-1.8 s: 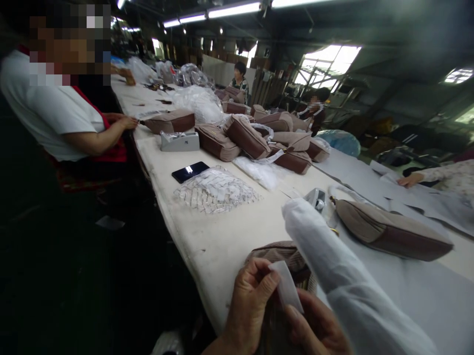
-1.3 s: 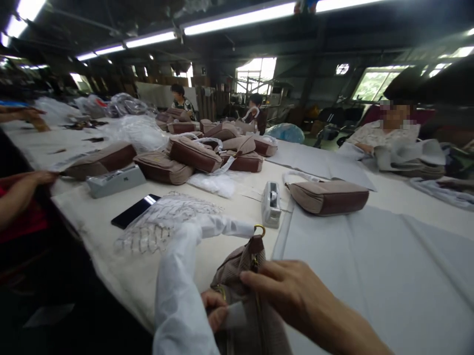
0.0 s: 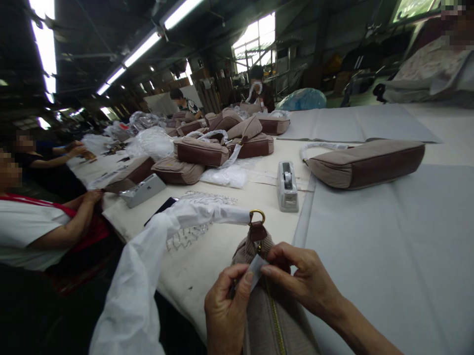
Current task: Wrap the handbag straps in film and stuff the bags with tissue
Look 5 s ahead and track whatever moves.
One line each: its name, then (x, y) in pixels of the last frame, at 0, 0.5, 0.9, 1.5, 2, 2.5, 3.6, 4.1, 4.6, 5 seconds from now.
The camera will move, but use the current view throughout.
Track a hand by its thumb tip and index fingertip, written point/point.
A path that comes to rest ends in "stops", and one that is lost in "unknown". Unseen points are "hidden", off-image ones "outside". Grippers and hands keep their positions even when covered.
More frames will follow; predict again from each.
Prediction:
taupe handbag with wrapped strap: (270, 314) (274, 311) (273, 307) (274, 306) (273, 307) (274, 306) hidden hidden hidden (281, 277)
small white protective sleeve: (254, 271) (253, 272) (251, 264) (243, 264) (234, 272) (239, 273) hidden hidden hidden (253, 266)
piece of clear tape: hidden hidden hidden hidden hidden hidden (299, 189) (291, 190) (287, 217) (252, 262)
left hand: (250, 271)/(250, 270) (252, 265)/(251, 271) (250, 264)/(248, 262) (249, 264)/(251, 268) (237, 267)/(238, 266) (240, 276)/(242, 272) unknown
right hand: (262, 267)/(271, 271) (263, 267)/(258, 265) (263, 252)/(257, 259) (254, 253)/(247, 256) (247, 256)/(252, 262) (252, 261)/(246, 261) (301, 189)/(300, 191) (291, 184)/(291, 189) (283, 217)/(291, 225) (246, 268)/(263, 272)

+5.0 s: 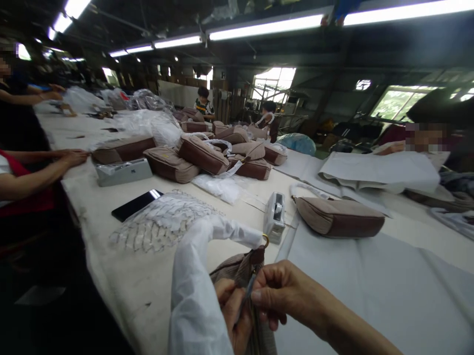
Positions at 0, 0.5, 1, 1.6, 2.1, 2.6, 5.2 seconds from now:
taupe handbag with wrapped strap: (248, 311) (245, 319) (245, 320) (246, 328) (244, 346) (242, 353) hidden
small white protective sleeve: (246, 296) (247, 298) (246, 298) (245, 299) (243, 301) (244, 306) hidden
piece of clear tape: (250, 291) (253, 287) (253, 288) (253, 292) (250, 303) hidden hidden
left hand: (242, 299)/(245, 292) (244, 293)/(246, 293) (244, 295)/(245, 295) (241, 298)/(244, 298) (248, 298)/(223, 306) (253, 310)/(231, 297) (170, 228)/(168, 233)
right hand: (247, 297)/(257, 305) (249, 293)/(259, 302) (250, 294)/(260, 304) (260, 305)/(260, 305) (256, 312)/(256, 309) (253, 315)/(249, 311) unknown

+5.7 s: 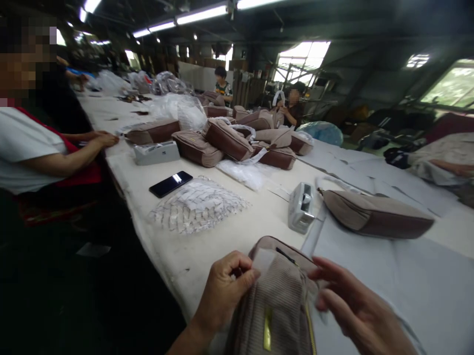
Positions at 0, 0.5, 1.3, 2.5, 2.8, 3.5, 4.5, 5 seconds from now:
taupe handbag with wrapped strap: (276, 306) (276, 306) (271, 310) (274, 302) (275, 304) (272, 303) (253, 315) (252, 310)
small white protective sleeve: (263, 262) (287, 291) (258, 258) (265, 252) (269, 255) (279, 248) (256, 255) (251, 258)
left hand: (257, 270)/(253, 279) (286, 282)/(281, 286) (253, 257)/(256, 259) (257, 249)/(261, 246) (264, 253)/(267, 249) (288, 254)/(285, 252) (261, 261)/(261, 260) (257, 262)/(258, 263)
right hand: (308, 289)/(303, 263) (322, 287)/(308, 279) (287, 262)/(280, 269) (286, 260)/(281, 269) (285, 259)/(280, 269) (286, 258)/(281, 261) (263, 262)/(259, 272) (262, 264)/(253, 264)

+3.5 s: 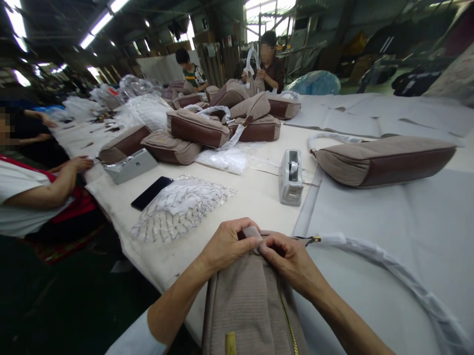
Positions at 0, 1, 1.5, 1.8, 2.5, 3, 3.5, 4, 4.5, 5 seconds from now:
taupe handbag with wrapped strap: (250, 301) (232, 318) (231, 312) (231, 314) (234, 319) (248, 283) (246, 269) (249, 271) (237, 291) (236, 296)
small white protective sleeve: (253, 237) (228, 252) (224, 256) (226, 258) (223, 261) (224, 268) (226, 262) (228, 262) (233, 262) (233, 262)
piece of clear tape: hidden hidden hidden hidden hidden hidden (293, 182) (295, 194) (247, 237) (233, 261)
left hand: (261, 243)/(260, 240) (233, 258)/(234, 256) (229, 259)/(233, 260) (223, 261)/(232, 262) (229, 262)/(234, 265) (224, 265)/(224, 277) (227, 260)/(226, 272) (227, 259)/(228, 270) (226, 264)/(232, 264) (224, 270)/(232, 270)
right hand: (262, 247)/(260, 250) (236, 258)/(236, 269) (236, 260)/(227, 261) (238, 249)/(229, 251) (233, 263)/(239, 274) (272, 221)/(269, 219) (296, 177)/(298, 183) (295, 195)/(299, 200) (249, 234)/(261, 245) (227, 263)/(240, 276)

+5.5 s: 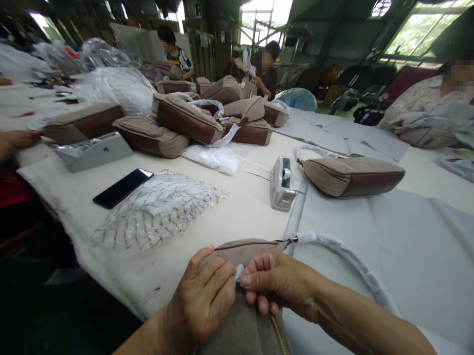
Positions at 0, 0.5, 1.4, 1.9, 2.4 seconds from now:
taupe handbag with wrapped strap: (241, 316) (240, 338) (234, 345) outside outside
small white protective sleeve: (239, 272) (243, 275) (234, 288) stops
left hand: (232, 284)/(238, 284) (234, 279)/(241, 283) (234, 287)/(233, 296) (239, 286)/(231, 293) (240, 282)/(232, 285)
right hand: (241, 281)/(246, 286) (246, 283)/(252, 271) (238, 295)/(251, 301) (235, 294)/(247, 300) (236, 288)/(234, 275)

